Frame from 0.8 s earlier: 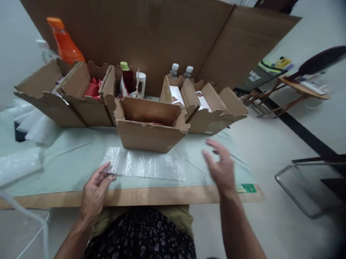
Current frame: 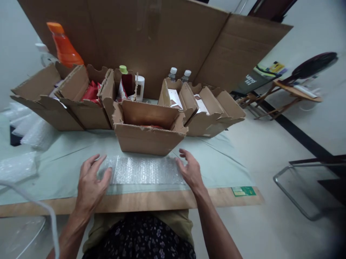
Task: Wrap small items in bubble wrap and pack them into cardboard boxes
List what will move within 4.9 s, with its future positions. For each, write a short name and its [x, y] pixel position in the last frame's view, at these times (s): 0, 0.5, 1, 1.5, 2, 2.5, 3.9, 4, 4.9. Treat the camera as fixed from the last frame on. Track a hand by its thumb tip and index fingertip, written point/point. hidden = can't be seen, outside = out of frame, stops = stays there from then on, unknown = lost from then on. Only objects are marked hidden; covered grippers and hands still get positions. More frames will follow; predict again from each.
long bubble wrap sheet: [145, 170] [149, 168] [144, 173] [149, 174] [110, 182] [100, 165] [100, 173] [99, 172] [103, 190]
left hand: [111, 166]/[107, 155] [128, 156]/[116, 137] [129, 180]/[133, 172] [111, 174]/[108, 174] [88, 155]/[84, 140] [96, 182]/[92, 168] [96, 192]/[101, 182] [96, 184]/[100, 176] [97, 188]/[106, 181]
right hand: [176, 158]/[178, 150] [169, 147]/[168, 141] [160, 176]/[157, 167] [180, 169]/[180, 169] [132, 200]/[127, 188] [120, 169]/[119, 158] [113, 184]/[106, 180] [113, 183]/[107, 174] [114, 180]/[115, 168]

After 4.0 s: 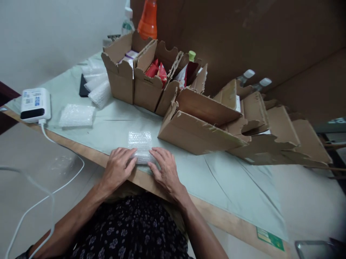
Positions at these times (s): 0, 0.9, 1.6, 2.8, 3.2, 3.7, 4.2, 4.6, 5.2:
long bubble wrap sheet: [141, 148] [144, 167] [145, 170] [323, 120] [224, 104] [212, 119] [199, 135] stops
cardboard box with rice cracker packet: [204, 124] [204, 124] [204, 124] [204, 124] [204, 124] [204, 124] [204, 124] [206, 129] [218, 161]
left hand: [134, 158]/[138, 151] [140, 163]/[144, 159] [149, 163]/[147, 162] [170, 146]/[164, 120] [171, 145]/[168, 125] [173, 146]/[168, 127] [170, 143]/[164, 122] [186, 142]/[177, 121] [175, 168]/[167, 147]
right hand: [148, 163]/[145, 154] [155, 163]/[155, 152] [155, 173]/[153, 165] [322, 140]/outside [226, 107]/[220, 102] [183, 115]/[181, 119] [276, 129]/[269, 121] [223, 154]/[222, 148] [232, 183]/[231, 172]

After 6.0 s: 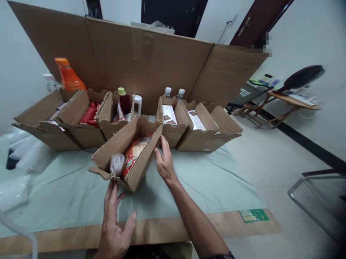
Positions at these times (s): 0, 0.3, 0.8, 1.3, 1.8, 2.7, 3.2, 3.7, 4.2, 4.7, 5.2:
short bubble wrap sheet: [13, 193] [13, 193] [13, 193] [13, 193] [13, 193] [13, 193] [13, 193] [13, 193] [13, 193] [3, 197] [122, 200]
cardboard box with rice cracker packet: [131, 155] [133, 149] [144, 129] [146, 115] stops
cardboard box with white and maroon pouch: [117, 114] [117, 114] [117, 114] [117, 114] [116, 120] [137, 183] [155, 151] stops
left hand: [130, 206]/[114, 183] [136, 204]/[125, 183] [153, 171]/[147, 151] [147, 175]/[149, 162] [108, 196]/[112, 188] [102, 203]/[94, 181] [130, 177]/[120, 158] [116, 193]/[118, 178] [78, 202]/[84, 191] [78, 204]/[83, 193] [92, 209]/[91, 191]
right hand: [155, 148]/[159, 134] [155, 145]/[155, 133] [160, 151]/[158, 147] [157, 153]/[153, 150] [120, 126]/[118, 122] [173, 219]/[178, 184] [176, 171]/[177, 161] [165, 183]/[163, 177] [65, 184]/[53, 187] [9, 177]/[14, 182] [128, 191]/[140, 200]

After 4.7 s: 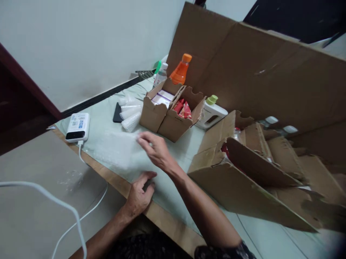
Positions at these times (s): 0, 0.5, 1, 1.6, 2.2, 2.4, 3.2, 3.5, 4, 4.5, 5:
short bubble wrap sheet: [119, 147] [186, 207] [188, 210] [201, 212] [209, 216] [209, 216] [206, 213] [201, 210] [194, 213] [184, 219] [182, 201]
left hand: [151, 183]/[156, 176] [166, 198]/[163, 180] [180, 182]/[180, 169] [177, 193]/[174, 178] [199, 189]/[198, 172] [208, 184]/[205, 169] [190, 203]/[194, 196] [182, 202]/[186, 199] [170, 192]/[168, 191] [168, 191]/[178, 179] [169, 215]/[171, 206]
right hand: [136, 140]/[135, 144] [206, 209]/[207, 222] [208, 230]/[211, 207] [241, 229]/[238, 222] [260, 237]/[257, 226] [253, 216]/[253, 206] [222, 223]/[219, 210] [235, 239]/[227, 228] [219, 224]/[218, 221] [188, 253]/[184, 230] [215, 251]/[204, 223]

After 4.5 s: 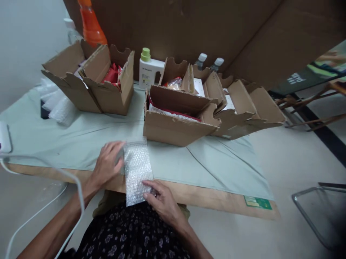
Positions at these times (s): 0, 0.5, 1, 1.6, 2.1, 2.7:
short bubble wrap sheet: [138, 173] [136, 160] [133, 160] [135, 158] [136, 177] [167, 174]
left hand: [121, 158]/[128, 144] [125, 175]/[128, 168] [123, 176]/[123, 160] [122, 165]/[120, 158] [133, 175]/[134, 169] [148, 182]/[156, 169]
right hand: [144, 194]/[141, 181] [156, 183]/[153, 168] [141, 176]/[133, 172] [140, 171]/[135, 164] [142, 176]/[143, 166] [181, 171]/[181, 168]

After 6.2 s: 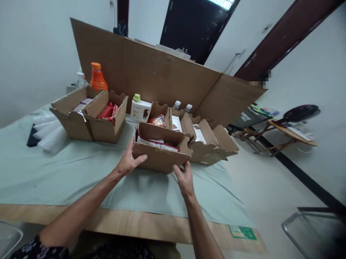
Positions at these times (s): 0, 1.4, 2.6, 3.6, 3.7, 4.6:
cardboard box with white and maroon pouch: [160, 149] [113, 150] [134, 118] stops
cardboard box with red snack bag: [107, 117] [107, 117] [107, 117] [105, 161] [109, 175] [155, 146]
right hand: [177, 164]/[181, 157] [136, 141]/[145, 130] [144, 146]/[139, 151] [131, 178]/[124, 177] [148, 179]/[144, 175] [166, 177]/[167, 170]

